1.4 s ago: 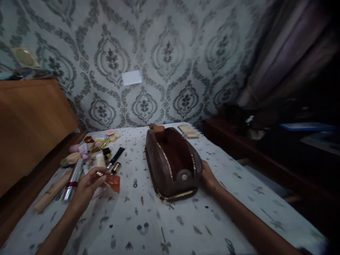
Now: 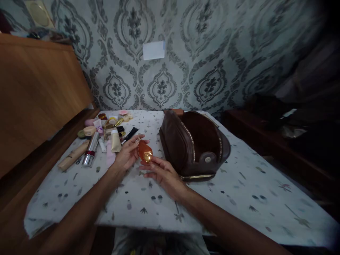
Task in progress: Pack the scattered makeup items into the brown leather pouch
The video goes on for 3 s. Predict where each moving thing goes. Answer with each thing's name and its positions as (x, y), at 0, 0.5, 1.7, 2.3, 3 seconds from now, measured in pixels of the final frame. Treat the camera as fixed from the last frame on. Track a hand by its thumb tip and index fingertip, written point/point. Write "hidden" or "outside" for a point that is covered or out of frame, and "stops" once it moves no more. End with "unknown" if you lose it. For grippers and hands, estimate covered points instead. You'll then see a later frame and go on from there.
orange bottle with gold cap: (145, 152) (146, 155) (144, 156) (147, 156) (152, 135)
left hand: (141, 141)/(143, 137) (143, 146)/(146, 141) (141, 146)/(144, 140) (143, 143)/(143, 144) (147, 123)/(142, 122)
right hand: (149, 163)/(143, 159) (150, 163)/(145, 161) (148, 166)/(143, 162) (147, 162)/(147, 159) (162, 157)/(144, 161)

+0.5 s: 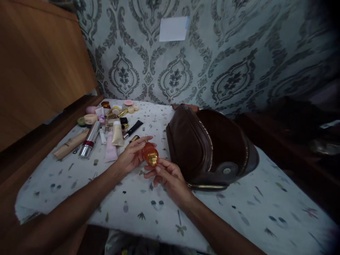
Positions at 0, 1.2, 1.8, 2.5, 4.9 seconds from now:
orange bottle with gold cap: (151, 155) (149, 155) (152, 156) (163, 134) hidden
left hand: (148, 144)/(152, 138) (146, 144)/(150, 136) (149, 141)/(149, 141) (159, 117)/(152, 115) unknown
right hand: (156, 166)/(150, 162) (152, 168)/(147, 162) (152, 164)/(151, 158) (171, 162)/(148, 161) (163, 191)/(149, 189)

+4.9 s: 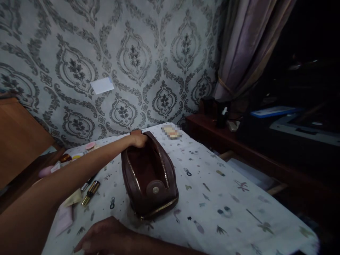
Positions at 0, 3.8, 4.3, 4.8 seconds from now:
cream tube with white cap: (73, 198) (73, 198) (73, 198) (70, 181)

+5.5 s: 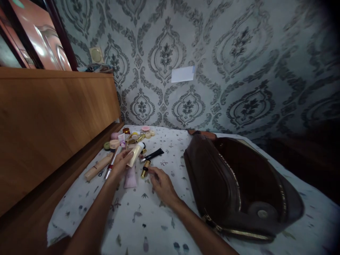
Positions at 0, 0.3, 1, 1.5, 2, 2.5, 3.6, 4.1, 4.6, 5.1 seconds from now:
cream tube with white cap: (135, 154) (150, 161) (162, 165) (160, 166) (152, 171) (149, 174) (149, 178) stops
round pink compact: (146, 129) (146, 129) (146, 129) (146, 129) (146, 129) (146, 129) (146, 129) (147, 132) (148, 136) (151, 142)
small black and gold bottle: (146, 169) (146, 169) (146, 169) (146, 169) (142, 167) (140, 176) stops
left hand: (134, 151)/(134, 150) (149, 160)/(149, 155) (143, 169)/(147, 164) (145, 169)/(146, 165) (140, 172)/(142, 167) (138, 164)/(137, 167) (135, 130)/(133, 127) (150, 127)/(147, 125) unknown
right hand: (152, 177)/(147, 168) (156, 165)/(152, 164) (163, 163)/(162, 165) (161, 164)/(158, 164) (155, 173)/(154, 167) (153, 174)/(151, 167) (156, 176)/(152, 168) (154, 176)/(151, 168) (156, 174)/(152, 167) (161, 168)/(158, 163)

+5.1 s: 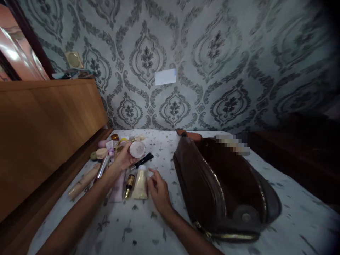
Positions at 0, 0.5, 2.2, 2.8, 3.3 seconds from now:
round pink compact: (137, 149) (144, 174) (151, 174) (148, 176) (151, 173)
left hand: (132, 139)/(140, 144) (151, 181)/(143, 158) (140, 169)/(147, 173) (142, 169)/(144, 175) (142, 175)/(141, 164)
right hand: (149, 177)/(147, 170) (150, 172)/(147, 172) (146, 175)/(151, 161) (155, 170)/(150, 161) (162, 165)/(149, 165)

